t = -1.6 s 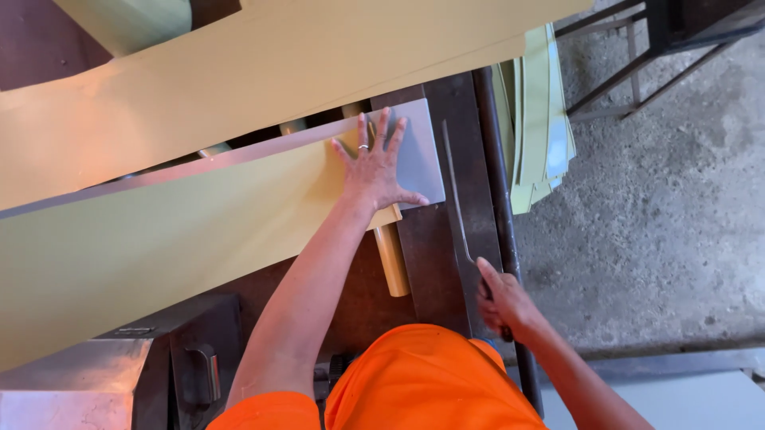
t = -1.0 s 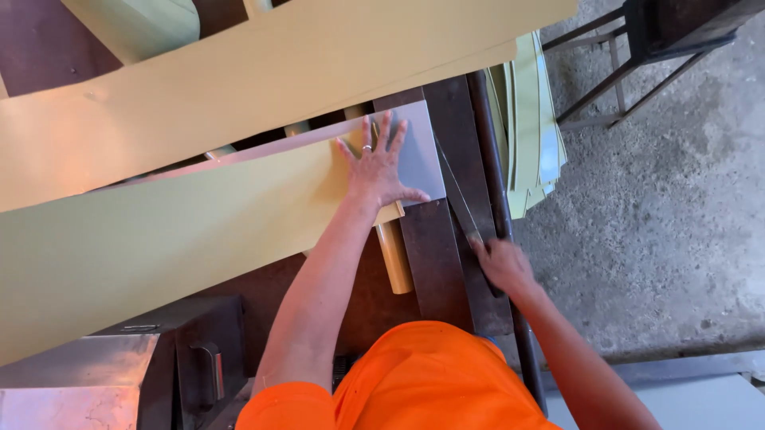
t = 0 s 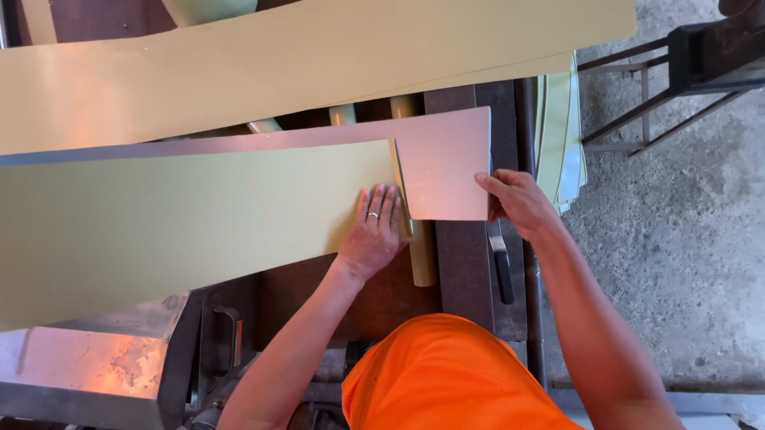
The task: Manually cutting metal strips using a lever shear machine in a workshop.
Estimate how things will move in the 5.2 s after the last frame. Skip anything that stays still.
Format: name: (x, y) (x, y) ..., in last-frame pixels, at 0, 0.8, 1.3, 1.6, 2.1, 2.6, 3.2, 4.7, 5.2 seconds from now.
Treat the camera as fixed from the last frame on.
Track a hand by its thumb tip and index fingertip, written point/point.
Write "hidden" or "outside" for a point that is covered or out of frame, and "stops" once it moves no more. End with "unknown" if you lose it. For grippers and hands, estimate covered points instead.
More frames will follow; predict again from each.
long gold and silver metal strip: (209, 215) (225, 205) (231, 219) (198, 172) (84, 146) (304, 190) (239, 204) (214, 210) (224, 216)
left hand: (413, 240)/(397, 197) (482, 237)/(475, 194) (425, 221)/(433, 196) (429, 211)/(437, 188) (447, 176)/(440, 161) (294, 170)/(220, 147) (278, 157)/(222, 144) (176, 138)/(120, 158) (454, 213)/(437, 152)
right hand: (478, 175)/(481, 193) (486, 181)/(471, 190) (484, 181)/(470, 194) (548, 152)/(534, 165) (517, 178)/(526, 156) (585, 113)/(579, 109) (465, 140)/(463, 154) (419, 173)/(424, 185) (460, 176)/(477, 181)

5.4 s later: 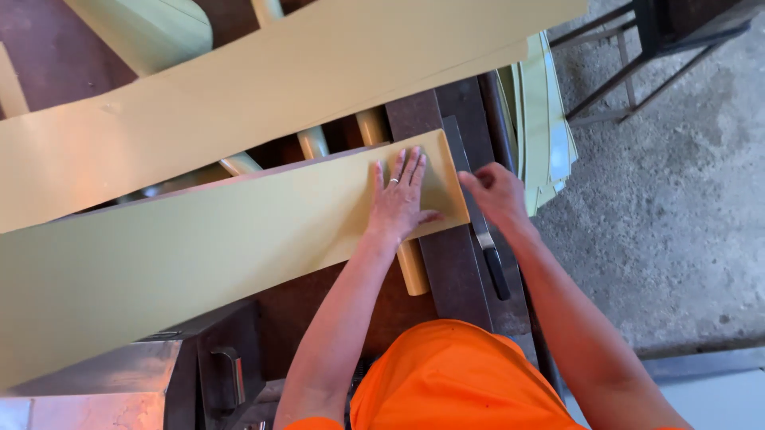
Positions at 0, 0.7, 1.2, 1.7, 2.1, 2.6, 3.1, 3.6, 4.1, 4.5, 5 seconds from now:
long gold and silver metal strip: (215, 247) (230, 249) (233, 239) (224, 243) (223, 240) (221, 240) (222, 242) (226, 243) (234, 240) stops
flat steel bar tool with black handle: (480, 227) (538, 201) (490, 257) (523, 247) (544, 215) (522, 216) (492, 156) (491, 160) (499, 229) (520, 214) (519, 245)
right hand: (465, 185)/(483, 189) (525, 246)/(521, 272) (502, 288)/(505, 311) (509, 269)/(507, 297) (528, 261)/(526, 291) (495, 248)/(504, 268) (459, 208)/(471, 208) (460, 209)/(472, 209) (493, 268)/(502, 286) (501, 265)/(511, 282) (517, 277)/(517, 304)

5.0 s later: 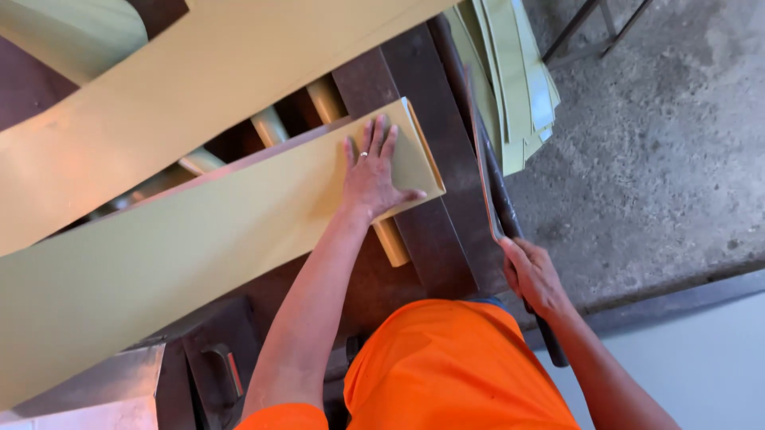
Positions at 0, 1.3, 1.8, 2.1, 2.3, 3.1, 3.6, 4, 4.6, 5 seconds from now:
flat steel bar tool with black handle: (490, 209) (452, 207) (472, 183) (510, 168) (460, 223) (455, 225) (469, 195) (464, 186) (493, 191) (497, 204)
right hand: (504, 239)/(508, 266) (487, 222)/(492, 250) (489, 208)/(495, 239) (498, 211)/(501, 247) (484, 241)/(490, 267) (476, 251)/(487, 273) (482, 221)/(487, 249) (478, 210)/(482, 239) (490, 232)/(493, 258) (491, 248)/(495, 273)

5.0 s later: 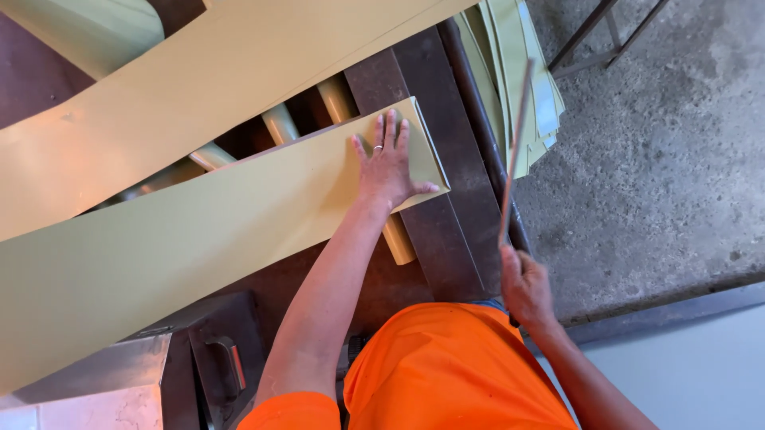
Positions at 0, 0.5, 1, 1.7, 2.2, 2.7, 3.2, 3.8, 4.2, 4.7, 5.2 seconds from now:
long gold and silver metal strip: (203, 236) (203, 236) (183, 250) (125, 147) (174, 131) (224, 140) (348, 102) (353, 145) (334, 142) (285, 129) (174, 168)
flat steel bar tool with black handle: (506, 209) (464, 218) (458, 195) stops
left hand: (435, 198)/(401, 122) (438, 198)/(403, 121) (406, 160)/(387, 133) (349, 207)/(353, 212) (323, 203)/(322, 193) (353, 198)/(356, 193) (355, 199)/(364, 202) (287, 243)/(311, 272) (418, 173)/(395, 122) (421, 176)/(405, 127) (394, 169)/(385, 143)
right hand: (497, 254)/(500, 279) (478, 241)/(485, 265) (403, 234)/(418, 177) (451, 107)/(455, 106) (454, 99)/(440, 99) (468, 123)/(455, 119) (483, 143)/(477, 135) (473, 144)/(471, 143) (473, 146)/(466, 145) (473, 156)/(465, 168) (360, 179)/(375, 143)

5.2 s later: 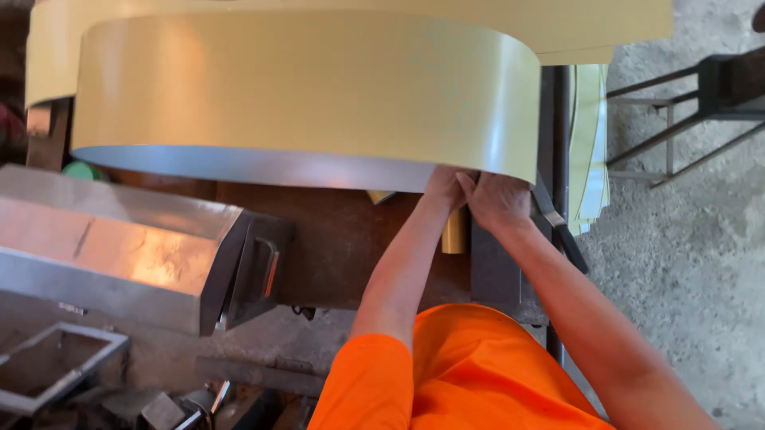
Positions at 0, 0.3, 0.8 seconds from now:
long gold and silver metal strip: (311, 96) (353, 89) (378, 93)
left hand: (482, 179)/(482, 156) (402, 223)/(392, 208) (146, 298)/(167, 298)

